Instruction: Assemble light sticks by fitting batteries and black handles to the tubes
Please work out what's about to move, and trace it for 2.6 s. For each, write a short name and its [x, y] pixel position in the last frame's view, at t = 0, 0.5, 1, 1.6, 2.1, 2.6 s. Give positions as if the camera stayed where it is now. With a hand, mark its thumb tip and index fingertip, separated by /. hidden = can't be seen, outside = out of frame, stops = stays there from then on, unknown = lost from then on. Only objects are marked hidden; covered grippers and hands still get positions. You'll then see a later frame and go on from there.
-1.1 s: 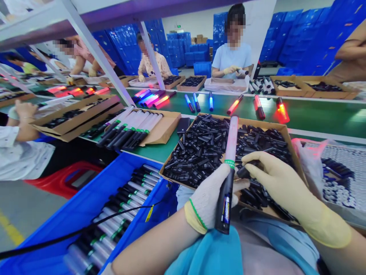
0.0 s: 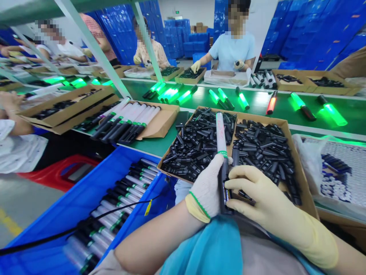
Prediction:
right hand: [230, 198]/[225, 189] [236, 190]/[223, 189] [235, 185]/[225, 183] [230, 190]/[218, 180] [235, 194]/[224, 182] [238, 196]/[227, 184]

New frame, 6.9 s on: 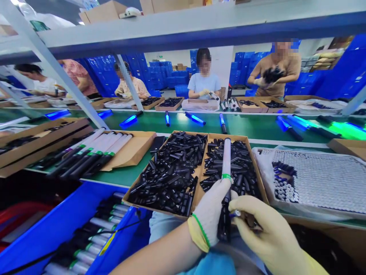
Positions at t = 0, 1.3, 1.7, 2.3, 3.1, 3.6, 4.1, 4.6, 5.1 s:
light stick with black handle: [226, 185] [230, 186] [230, 187] [225, 180] [210, 171] [226, 185] [214, 185] [190, 182] [212, 187]
purple battery: hidden hidden hidden [237, 205] [207, 187] [221, 207] [204, 208] [184, 209] hidden
purple battery: hidden hidden hidden hidden hidden [250, 194] [208, 222] [188, 210] hidden
left hand: [228, 179]/[234, 192] [230, 183]/[240, 195] [227, 184]/[239, 198] [226, 180]/[234, 187] [208, 167]/[219, 174] [222, 180]/[236, 194] [211, 183]/[218, 189] [188, 182]/[197, 190] [215, 197]/[217, 197]

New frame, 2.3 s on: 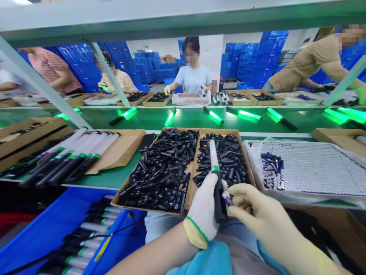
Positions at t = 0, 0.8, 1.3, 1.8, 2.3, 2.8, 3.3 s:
light stick with black handle: [216, 176] [201, 167] [217, 180] [205, 182] [181, 180] [204, 183] [203, 180]
purple battery: [228, 199] [198, 184] [213, 202] [195, 205] [175, 208] hidden hidden
purple battery: hidden hidden [240, 188] [199, 219] [180, 209] hidden hidden
left hand: [217, 175]/[225, 182] [199, 164]/[210, 171] [213, 176]/[226, 189] [202, 180]/[209, 186] [179, 180]/[188, 187] [207, 193]/[209, 193] [208, 203]/[202, 181]
right hand: [234, 205]/[230, 198] [267, 161]/[265, 160] [254, 181]/[241, 180] [218, 225]/[196, 218] [228, 172]/[225, 174] [206, 208]/[198, 214] [206, 209]/[191, 191]

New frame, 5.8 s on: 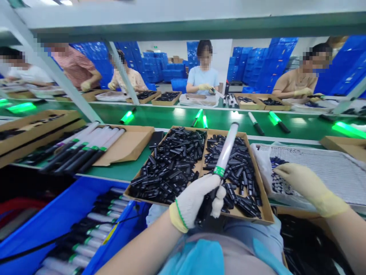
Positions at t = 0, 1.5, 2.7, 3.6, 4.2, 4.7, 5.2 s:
light stick with black handle: [219, 173] [228, 181] [215, 167] [214, 175] [162, 167] [150, 171] [176, 170]
purple battery: hidden hidden hidden [220, 200] [168, 192] [155, 196] [179, 197]
left hand: [217, 177]/[223, 183] [227, 179]/[236, 186] [214, 167]/[222, 171] [215, 175]/[220, 181] [161, 168]/[169, 169] [149, 173]/[157, 173] [174, 171]/[183, 172]

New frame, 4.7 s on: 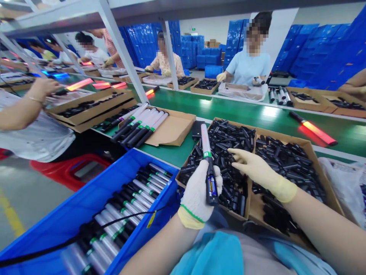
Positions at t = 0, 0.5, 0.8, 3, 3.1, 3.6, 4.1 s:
light stick with black handle: [208, 160] [236, 166] [249, 173] [264, 176] [265, 175] [266, 175] hidden
black battery cover: hidden hidden hidden [281, 218] [279, 219] [275, 219] [268, 216]
purple battery: [214, 187] [241, 197] hidden hidden hidden hidden hidden
left hand: [208, 162]/[214, 164] [235, 166]/[244, 170] [248, 173]/[259, 182] [265, 177]/[268, 180] stops
right hand: [233, 163]/[227, 152] [256, 207]/[250, 195] [257, 209]/[249, 202] [280, 204]/[270, 195] [280, 204]/[270, 195] [277, 205]/[269, 197] [270, 203]/[269, 186]

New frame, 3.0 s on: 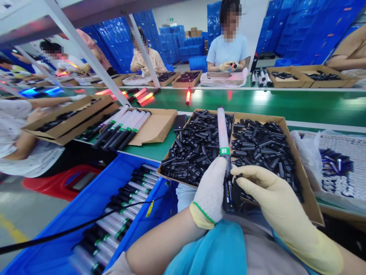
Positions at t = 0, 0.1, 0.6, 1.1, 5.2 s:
black battery cover: [236, 191] [234, 192] [232, 193] [227, 191] hidden
right hand: [234, 179]/[230, 173] [234, 178]/[230, 173] [234, 180]/[229, 175] [229, 180]/[230, 165] outside/[359, 170]

